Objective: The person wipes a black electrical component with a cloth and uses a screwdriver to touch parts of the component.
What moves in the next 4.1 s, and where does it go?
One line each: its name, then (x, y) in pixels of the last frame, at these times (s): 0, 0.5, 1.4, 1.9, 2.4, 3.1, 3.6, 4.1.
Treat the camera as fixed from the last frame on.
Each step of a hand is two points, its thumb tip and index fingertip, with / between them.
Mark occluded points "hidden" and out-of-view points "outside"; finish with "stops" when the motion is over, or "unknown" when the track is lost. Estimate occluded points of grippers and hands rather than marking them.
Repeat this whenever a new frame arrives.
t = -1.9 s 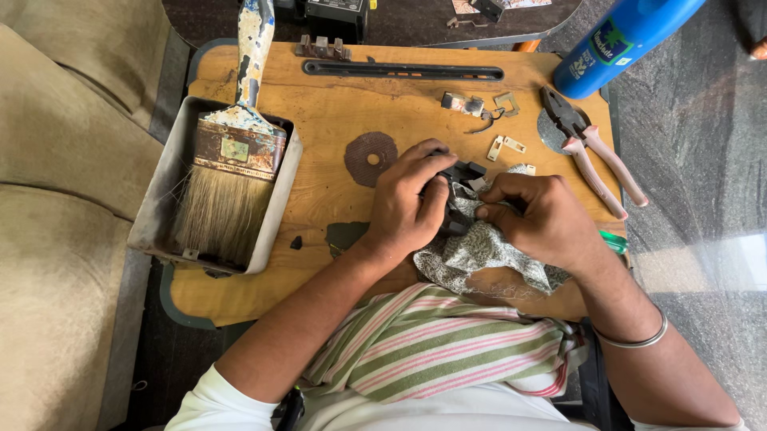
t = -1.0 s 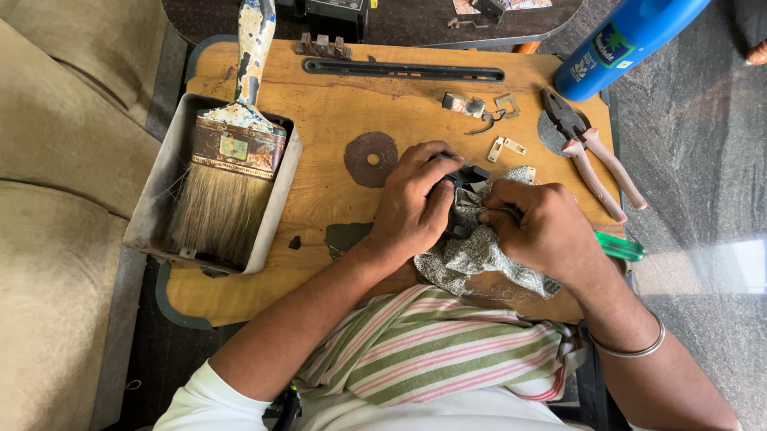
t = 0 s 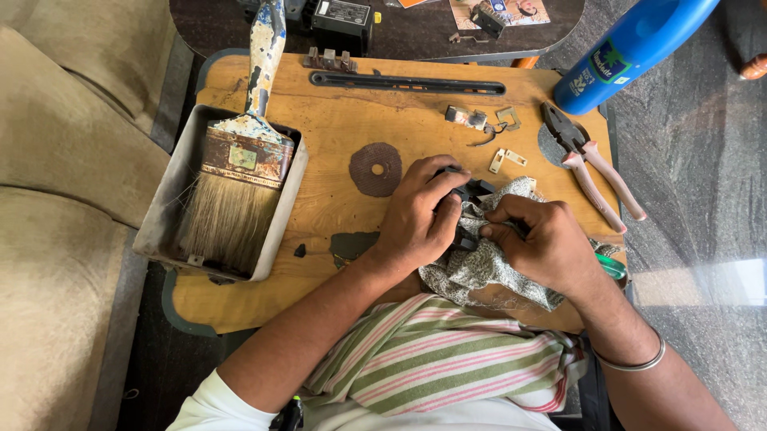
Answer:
black plastic electrical component: (465, 208) (469, 209) (450, 203) (456, 206) (463, 207) stops
green-handled screwdriver: (608, 266) (612, 265) (634, 263) (610, 256) (612, 260) (610, 238) (607, 242) (618, 275)
left hand: (452, 195)/(464, 177) (450, 203)/(464, 177) (431, 198)/(449, 168) (442, 201)/(456, 179) (448, 204)/(461, 188) stops
right hand: (483, 231)/(492, 227) (486, 229)/(496, 228) (505, 232)/(511, 226) (481, 242)/(483, 237) (491, 257)/(486, 248) (499, 251)/(485, 242) (495, 252)/(479, 240) (481, 258)/(486, 249)

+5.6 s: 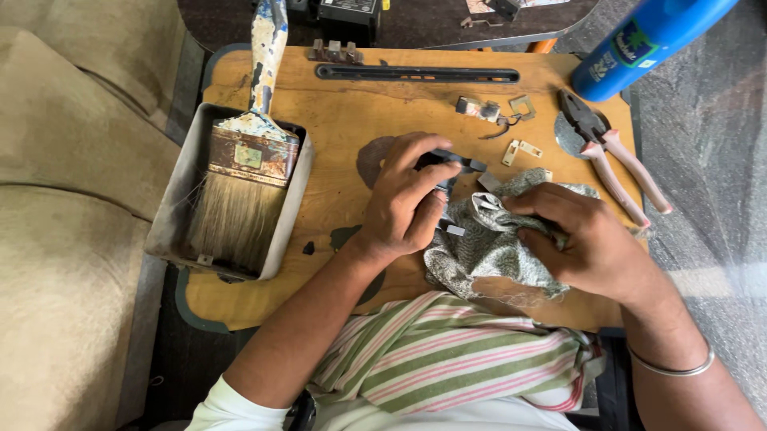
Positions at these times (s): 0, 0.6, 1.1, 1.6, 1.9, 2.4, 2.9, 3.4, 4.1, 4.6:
black plastic electrical component: (446, 182) (438, 176) (438, 185) (438, 189) (457, 160) stops
grey-white speckled cloth: (491, 239) (485, 238) (481, 240) (489, 241) (502, 242) (493, 238) (511, 237) (520, 250) (491, 231) (510, 232)
green-handled screwdriver: hidden (614, 245) (594, 237) (575, 229) (571, 232) (548, 221) (588, 215) (621, 212) (625, 226) (613, 276)
left hand: (441, 191)/(453, 167) (438, 181)/(450, 163) (427, 159)/(447, 160) (441, 163)/(452, 160) (484, 216)/(458, 197) (461, 188)/(464, 171) (492, 198)/(497, 180) (510, 197)/(501, 186) (474, 187)/(484, 186) (477, 174)/(479, 183)
right hand: (525, 238)/(509, 209) (514, 240)/(488, 220) (495, 235)/(480, 219) (527, 233)/(519, 212) (528, 232)/(530, 203) (509, 244)/(514, 199) (530, 205)/(543, 190) (545, 222)/(574, 193) (492, 239)/(500, 201) (584, 315)/(593, 258)

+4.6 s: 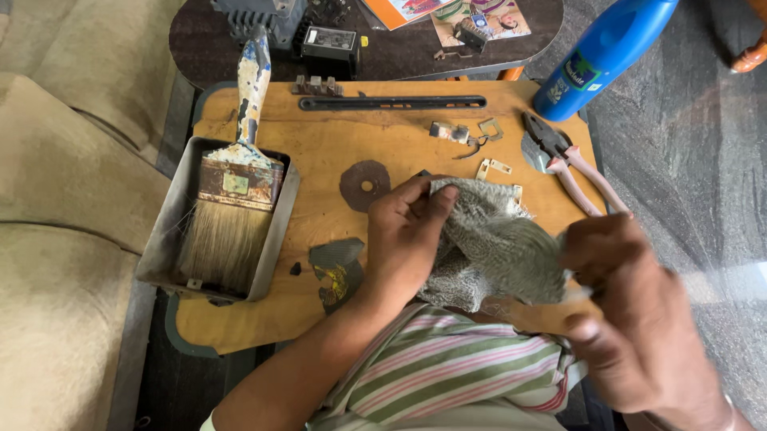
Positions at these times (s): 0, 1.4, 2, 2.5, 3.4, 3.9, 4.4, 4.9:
black plastic electrical component: (421, 177) (421, 177) (421, 177) (421, 177) (421, 177) (421, 177) (421, 218) (420, 226)
grey-white speckled cloth: (485, 245) (483, 257) (469, 246) (474, 245) (480, 259) (483, 243) (467, 257) (467, 276)
green-handled screwdriver: (580, 280) (550, 240) (578, 276) (598, 261) (599, 258) (600, 257) (597, 251) (576, 259)
left hand: (453, 193)/(456, 202) (483, 216)/(485, 198) (468, 196)/(460, 181) (448, 202)/(463, 236) (485, 209)/(477, 201) (496, 282)/(477, 266) (422, 281)/(444, 185) (443, 276)/(446, 196)
right hand: (557, 319)/(561, 265) (498, 225)/(522, 216) (473, 234)/(492, 192) (510, 210)/(501, 193) (495, 242)/(494, 216) (513, 267)/(507, 251) (493, 252)/(484, 232) (471, 258)/(449, 240)

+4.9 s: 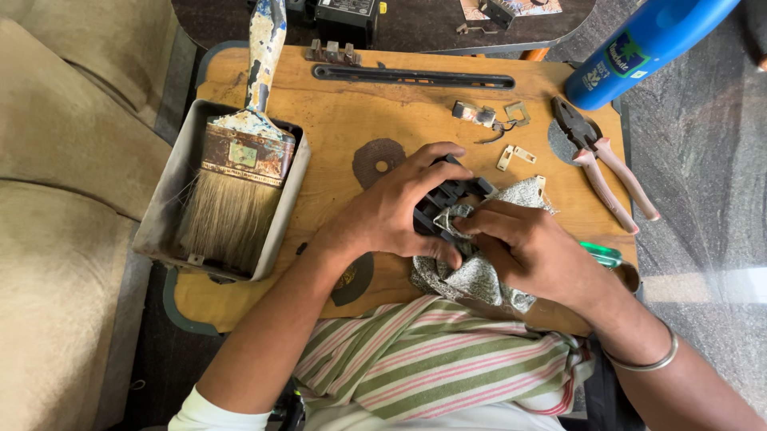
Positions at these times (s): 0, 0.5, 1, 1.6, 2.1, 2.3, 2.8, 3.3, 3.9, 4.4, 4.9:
black plastic electrical component: (443, 208) (446, 197) (443, 197) (453, 197) (451, 196) (446, 193) (448, 187) (449, 192) (451, 195) (455, 193) (450, 185)
grey-white speckled cloth: (479, 263) (461, 259) (465, 260) (470, 260) (468, 263) (478, 265) (489, 243) (473, 238) (458, 240) (460, 241) (477, 242)
green-handled screwdriver: (598, 254) (582, 260) (586, 267) (594, 264) (586, 242) (612, 252) (612, 249) (613, 246) (584, 255) (593, 263) hidden
left hand: (456, 262)/(464, 178) (441, 176)/(461, 167) (436, 172)/(455, 164) (438, 172)/(453, 162) (437, 170)/(451, 160) (435, 167)/(447, 162) (433, 157)/(446, 149) (437, 166)/(447, 149) (438, 165)/(443, 149) (440, 166)/(447, 150) (459, 188)/(459, 166)
right hand: (484, 246)/(463, 225) (476, 232)/(449, 224) (478, 227)/(459, 219) (472, 231)/(461, 223) (481, 229)/(453, 216) (493, 244)/(471, 241) (527, 220)/(510, 201) (507, 219)/(479, 183) (481, 199)/(465, 175) (482, 197)/(465, 179) (489, 198)/(467, 177)

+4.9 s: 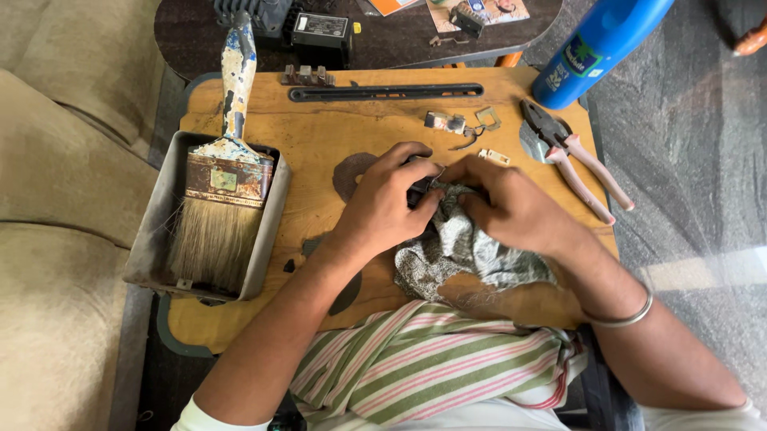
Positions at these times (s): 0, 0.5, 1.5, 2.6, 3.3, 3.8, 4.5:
grey-white speckled cloth: (460, 244) (463, 236) (475, 233) (458, 243) (463, 249) (474, 248) (473, 239)
green-handled screwdriver: hidden hidden (526, 195) (618, 252) (527, 224) hidden hidden
left hand: (438, 194)/(436, 173) (432, 188)/(431, 176) (447, 167)/(444, 157) (452, 191)/(426, 205) (436, 184)/(441, 171) (486, 194)/(492, 183) (533, 237)/(523, 217)
right hand: (468, 201)/(446, 182) (475, 210)/(496, 201) (513, 197)/(516, 186) (487, 213)/(490, 199) (496, 226)/(519, 192) (477, 320)/(535, 278) (476, 322)/(511, 260)

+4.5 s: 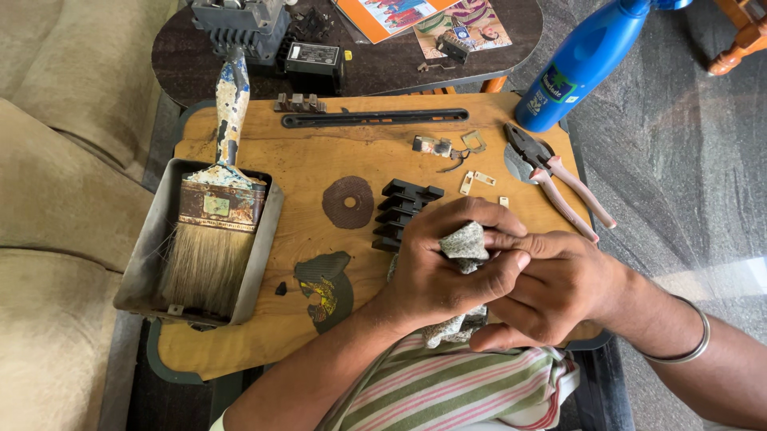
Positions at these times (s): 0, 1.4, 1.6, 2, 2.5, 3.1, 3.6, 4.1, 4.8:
black plastic electrical component: (401, 212) (401, 212) (401, 212) (401, 212) (401, 212) (401, 212) (401, 212) (411, 230) (406, 238)
grey-white speckled cloth: (463, 261) (428, 249) (426, 247) (426, 235) (454, 250) (479, 247) (496, 265) (468, 265) (478, 256)
green-handled screwdriver: hidden hidden (489, 262) (514, 235) (497, 231) (496, 232) (609, 273) (580, 227) hidden
left hand: (520, 258)/(510, 239) (327, 149)/(354, 179) (325, 157)/(365, 174) (371, 161)/(397, 145) (449, 218)/(453, 180) (456, 224)/(452, 171) (516, 307)/(489, 211) (458, 257)/(406, 187) (461, 265)/(422, 195)
right hand: (470, 342)/(502, 280) (481, 257)/(493, 239) (478, 276)/(464, 233) (517, 257)/(507, 219) (494, 258)/(474, 226) (471, 266)/(486, 195) (505, 244)/(521, 224) (447, 223)/(462, 206) (438, 222)/(463, 213)

